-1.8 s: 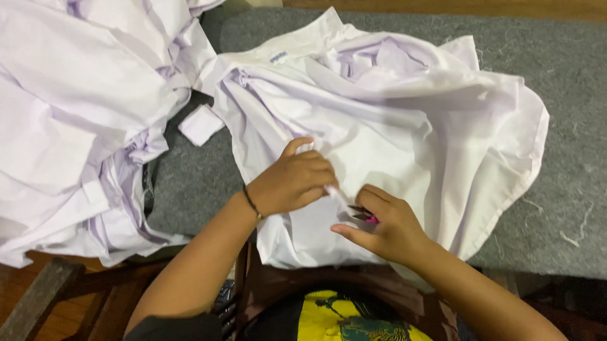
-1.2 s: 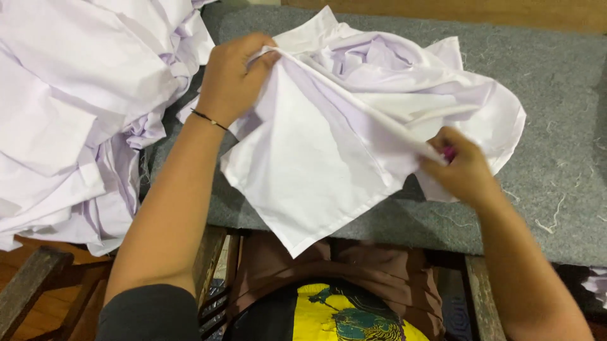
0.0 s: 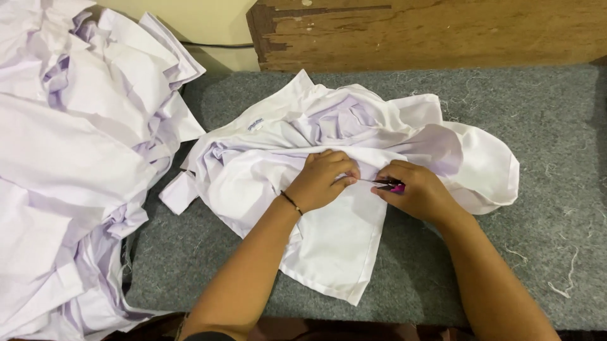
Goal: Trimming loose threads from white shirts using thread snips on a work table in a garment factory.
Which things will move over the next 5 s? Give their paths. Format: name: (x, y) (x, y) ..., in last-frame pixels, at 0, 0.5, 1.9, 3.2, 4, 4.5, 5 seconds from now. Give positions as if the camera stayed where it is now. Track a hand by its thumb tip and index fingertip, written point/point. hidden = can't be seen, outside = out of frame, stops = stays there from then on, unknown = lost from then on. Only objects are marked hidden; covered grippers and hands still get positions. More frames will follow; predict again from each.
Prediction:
white collared shirt: (341, 170) (344, 146) stops
pink and black thread snips: (392, 186) (387, 176) (381, 179) (377, 181) (383, 177) (383, 184) (387, 184)
left hand: (355, 182)/(354, 181) (361, 182)/(360, 163) (356, 180)/(358, 172) (356, 183)/(358, 173) (359, 182)/(358, 178) (359, 185)/(355, 185) (359, 183)/(355, 185)
right hand: (376, 193)/(377, 178) (366, 173)/(363, 175) (373, 184)/(369, 166) (370, 183)/(367, 170) (381, 183)/(376, 167) (381, 193)/(373, 171) (380, 190)/(375, 174)

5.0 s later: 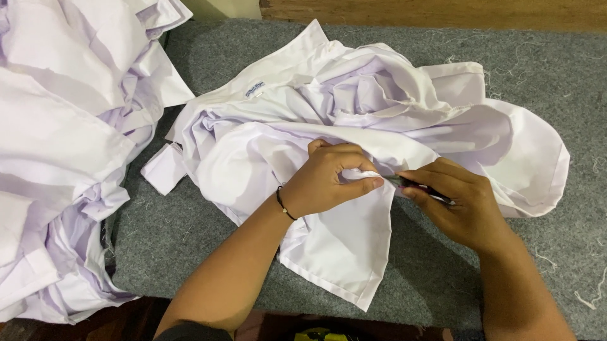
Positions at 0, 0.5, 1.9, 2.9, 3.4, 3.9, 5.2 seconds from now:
pink and black thread snips: (415, 187) (412, 185) (437, 163) (435, 178) (407, 186) (406, 184) (413, 184)
left hand: (380, 183)/(373, 183) (356, 146)/(347, 149) (380, 176)/(380, 165) (383, 174)/(385, 160) (373, 164)/(385, 165) (375, 168)/(385, 173) (372, 166)/(381, 172)
right hand: (406, 194)/(401, 173) (377, 216)/(390, 193) (416, 163)/(417, 169) (437, 186)/(421, 181) (391, 192)/(400, 163) (396, 187)/(404, 164) (401, 188)/(407, 165)

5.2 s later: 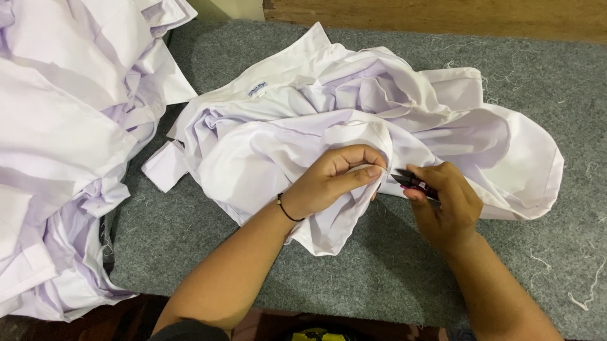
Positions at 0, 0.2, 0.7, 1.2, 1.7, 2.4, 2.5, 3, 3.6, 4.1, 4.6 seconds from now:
pink and black thread snips: (416, 184) (428, 175) (420, 177) (420, 182) (448, 162) (434, 163) (426, 168) (419, 180) (407, 191) stops
left hand: (377, 165)/(386, 171) (384, 168)/(387, 154) (382, 168)/(386, 142) (383, 172)/(392, 158) (409, 254)/(423, 219) (387, 208)/(392, 194) (385, 195)/(380, 178) (382, 176)/(388, 161) (380, 181)/(390, 177) (382, 182)/(389, 185) (380, 182)/(385, 184)
right hand: (405, 187)/(411, 165) (425, 186)/(423, 161) (418, 181)/(417, 161) (412, 189)/(417, 165) (462, 167)/(440, 152) (445, 167)/(427, 153) (433, 173)/(420, 158) (421, 188)/(415, 165) (400, 200)/(400, 173) (402, 200)/(399, 177) (402, 201)/(397, 178)

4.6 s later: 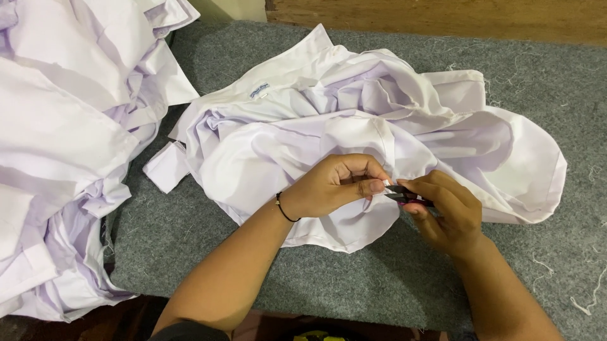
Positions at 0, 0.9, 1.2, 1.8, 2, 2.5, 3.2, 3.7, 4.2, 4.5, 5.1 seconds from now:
pink and black thread snips: (408, 196) (410, 195) (412, 196) (408, 196) (407, 195) (413, 196) (405, 200) (406, 201) (407, 202) (407, 202) (425, 188)
left hand: (383, 185)/(388, 187) (383, 183)/(390, 183) (383, 183)/(391, 179) (383, 183)/(390, 181) (383, 183)/(391, 181) (382, 183)/(389, 179) (381, 188)/(388, 184) (382, 188)/(387, 182) (384, 189)/(389, 183) (383, 190)/(388, 184) (385, 189)/(393, 171)
right hand: (405, 204)/(400, 181) (408, 199)/(402, 182) (411, 201)/(407, 180) (404, 202)/(402, 181) (405, 203)/(403, 182) (410, 205)/(405, 180) (401, 207)/(398, 184) (404, 209)/(400, 187) (403, 210)/(396, 187) (403, 209)/(395, 188) (437, 196)/(412, 180)

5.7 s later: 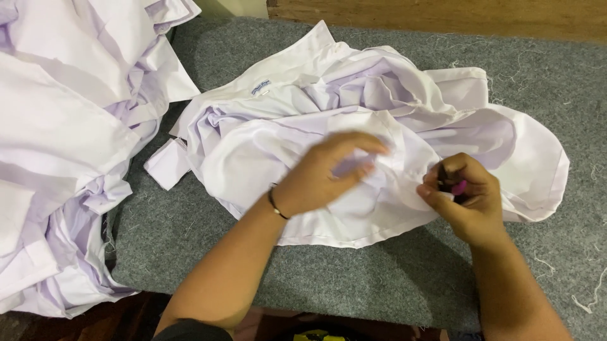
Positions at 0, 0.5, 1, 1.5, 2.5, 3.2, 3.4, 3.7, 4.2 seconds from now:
white collared shirt: (366, 133) (364, 134) (365, 135) (366, 135) (367, 140) (383, 145) stops
pink and black thread snips: (452, 186) (488, 192) (421, 171) (505, 168) (484, 182) (546, 174) (566, 172) (410, 193) (416, 186)
left hand: (370, 167)/(381, 148) (302, 158)/(317, 144) (309, 138)/(316, 136) (317, 126)/(318, 125) (374, 169)/(371, 158) (346, 173)/(355, 167) (349, 185)/(359, 171) (352, 199)/(359, 168) (332, 159)/(335, 147)
right hand: (419, 189)/(433, 180) (452, 195)/(452, 192) (396, 168)/(411, 161) (475, 155)/(487, 176) (448, 163)/(453, 174) (605, 125)/(583, 138) (550, 142)/(536, 147) (391, 189)/(388, 177) (397, 184)/(403, 178)

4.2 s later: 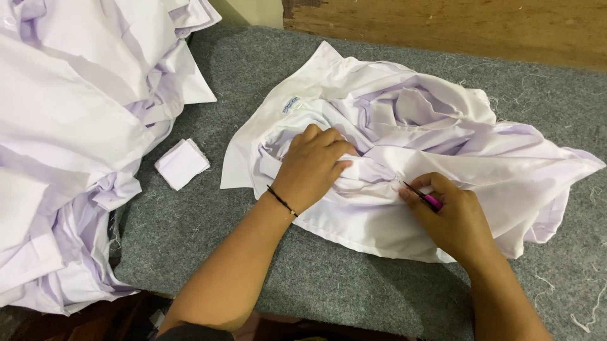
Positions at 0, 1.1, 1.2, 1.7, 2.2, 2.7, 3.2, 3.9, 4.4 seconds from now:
pink and black thread snips: (427, 198) (441, 196) (442, 199) (445, 199) (445, 202) (440, 198) (440, 211) stops
left hand: (346, 168)/(349, 156) (380, 176)/(383, 163) (387, 185)/(386, 171) (389, 185)/(388, 177) (402, 196)/(397, 191) (396, 191)/(390, 185) (390, 183)/(394, 194) (394, 189)/(396, 200) (390, 183)/(391, 197)
right hand: (408, 195)/(414, 190) (412, 189)/(418, 188) (411, 191)/(416, 189) (416, 187)/(420, 189) (405, 197)/(409, 196) (457, 196)/(421, 192) (435, 218)/(426, 200) (435, 212)/(421, 198) (429, 218)/(426, 197)

